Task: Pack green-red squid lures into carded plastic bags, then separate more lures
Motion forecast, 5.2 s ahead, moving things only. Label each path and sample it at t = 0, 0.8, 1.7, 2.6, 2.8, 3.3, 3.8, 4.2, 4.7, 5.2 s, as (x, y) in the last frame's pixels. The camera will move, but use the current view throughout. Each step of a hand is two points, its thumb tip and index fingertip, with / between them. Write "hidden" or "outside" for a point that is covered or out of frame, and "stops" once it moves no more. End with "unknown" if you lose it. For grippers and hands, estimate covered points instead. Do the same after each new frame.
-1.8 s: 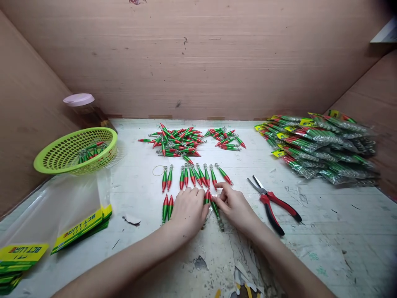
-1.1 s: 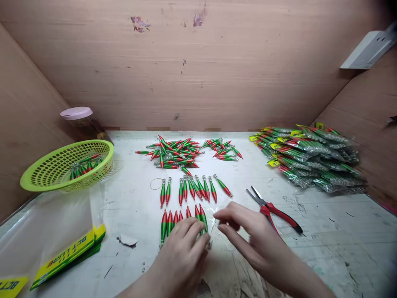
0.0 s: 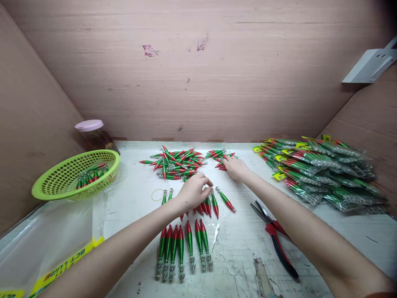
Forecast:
green-red squid lure: hidden hidden (198, 240) (193, 236) (195, 239) (199, 247) (197, 256) (206, 279) (218, 246) (211, 247)
green-red squid lure: hidden hidden (235, 238) (216, 238) (215, 238) (210, 244) (202, 256) (216, 289) (225, 247) (216, 248)
left hand: (210, 188)/(213, 189) (209, 254)/(215, 270) (202, 257)/(201, 254) (195, 250)/(198, 250) (198, 254)/(203, 254) (204, 262)/(207, 264) (208, 273)/(207, 273) (201, 279)/(204, 276) (183, 249)/(191, 239) (187, 252)/(193, 245)
right hand: (226, 168)/(224, 164) (213, 259)/(205, 252) (240, 220)/(230, 230) (222, 245)/(216, 238) (220, 245)/(214, 238) (211, 252)/(209, 248) (206, 264)/(203, 255) (216, 274)/(200, 264) (224, 245)/(210, 242) (220, 245)/(210, 241)

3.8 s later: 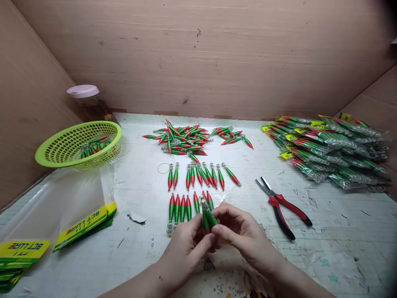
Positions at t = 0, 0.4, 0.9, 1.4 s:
green-red squid lure: (206, 219) (218, 237) (226, 212) (217, 213)
green-red squid lure: (212, 219) (228, 245) (232, 213) (223, 214)
left hand: (217, 232)/(215, 233) (210, 237)/(212, 235) (193, 213)/(201, 205) (196, 216)/(203, 210)
right hand: (216, 225)/(212, 219) (226, 234)/(213, 225) (232, 211)/(218, 208) (227, 212)/(217, 208)

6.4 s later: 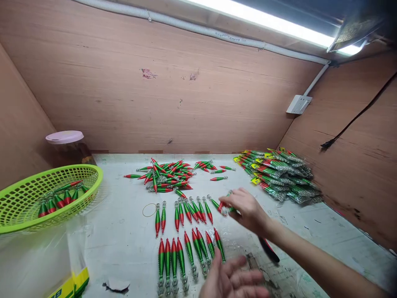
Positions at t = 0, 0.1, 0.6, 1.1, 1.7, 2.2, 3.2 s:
green-red squid lure: hidden (229, 231) (232, 252) (237, 257) (237, 260) stops
green-red squid lure: hidden (240, 258) (262, 256) (247, 255) (248, 259) (247, 257) (247, 262)
left hand: (228, 250)/(238, 252) (220, 243)/(243, 248) (233, 253)/(237, 259) (242, 263)/(238, 267) (243, 268)/(236, 270) (247, 273)/(235, 274) (243, 270)/(238, 273)
right hand: (228, 206)/(221, 203) (234, 241)/(224, 237) (259, 265)/(251, 250) (247, 250)/(242, 243) (250, 253)/(246, 246) (246, 264)/(248, 257) (246, 261)/(245, 254)

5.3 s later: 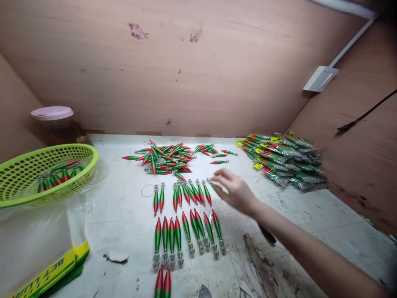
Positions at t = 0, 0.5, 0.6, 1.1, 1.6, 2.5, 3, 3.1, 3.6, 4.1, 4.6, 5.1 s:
green-red squid lure: (218, 162) (215, 159) (215, 160) (211, 208) (209, 221) (210, 213) (202, 210) (205, 213) (205, 216) (207, 225) (205, 224) (204, 215)
green-red squid lure: (220, 156) (218, 169) (218, 173) (216, 204) (219, 221) (220, 206) (217, 213) (217, 213) (218, 213) (221, 215) (213, 223) (220, 212)
right hand: (218, 185)/(212, 183) (216, 161)/(216, 158) (216, 163)/(218, 160) (220, 205)/(211, 199) (221, 225)/(219, 221) (218, 212)/(220, 210) (218, 217)/(219, 213) (217, 218)/(219, 214) (216, 218)/(212, 215) (212, 219)/(216, 227) (209, 224)/(208, 227) (216, 218)/(212, 210)

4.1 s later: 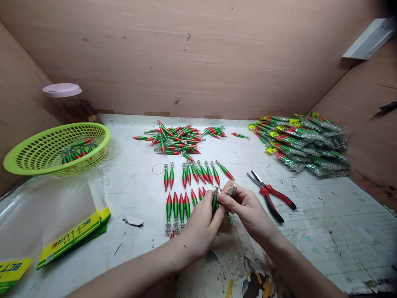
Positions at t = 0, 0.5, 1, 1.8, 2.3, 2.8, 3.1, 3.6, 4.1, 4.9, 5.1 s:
green-red squid lure: (215, 201) (213, 200) (212, 192) (205, 204) (223, 202) (233, 201) stops
green-red squid lure: (230, 192) (222, 199) (229, 190) (241, 199) (243, 196) stops
green-red squid lure: (240, 136) (240, 136) (240, 136) (240, 136) (240, 136) (240, 136) (240, 136) (240, 136) (235, 135) (249, 151) (252, 153)
left hand: (226, 204)/(222, 205) (221, 207)/(220, 206) (221, 195)/(223, 199) (221, 197)/(234, 191) (243, 203)/(239, 206) (230, 181)/(231, 186) (224, 183)/(225, 187) (204, 155)/(204, 154) (227, 135)/(225, 135) (221, 128)/(218, 122) (222, 124)/(216, 121)
right hand: (220, 195)/(224, 203) (217, 200)/(216, 203) (225, 195)/(220, 188) (243, 196)/(232, 192) (250, 210)/(241, 208) (254, 212)/(238, 199) (253, 209)/(236, 195) (250, 151)/(245, 146) (236, 137)/(238, 137) (252, 145)/(253, 146) (258, 145)/(257, 147)

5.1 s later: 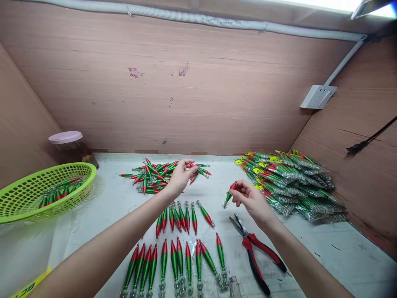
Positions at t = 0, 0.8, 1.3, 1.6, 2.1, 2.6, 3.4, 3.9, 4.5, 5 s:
green-red squid lure: (229, 196) (186, 283) (186, 285) (187, 286) (193, 280) (193, 282) (220, 248) (218, 209) (216, 216) (215, 216)
green-red squid lure: (193, 170) (170, 283) (171, 285) (173, 282) (173, 279) (173, 281) (139, 247) (121, 237) (131, 228) hidden
left hand: (198, 167)/(195, 163) (175, 270)/(179, 257) (175, 270)/(178, 258) (176, 269)/(181, 257) (174, 266)/(182, 252) (174, 265)/(181, 252) (143, 239)/(147, 227) (134, 224)/(130, 221) (121, 231)/(129, 238) (193, 185)/(192, 183)
right hand: (230, 190)/(233, 191) (186, 268)/(184, 265) (185, 271)/(184, 268) (185, 272)/(184, 269) (189, 260)/(182, 263) (187, 263)/(185, 265) (212, 240)/(214, 237) (210, 200)/(214, 202) (225, 225)/(217, 225) (205, 171)/(207, 172)

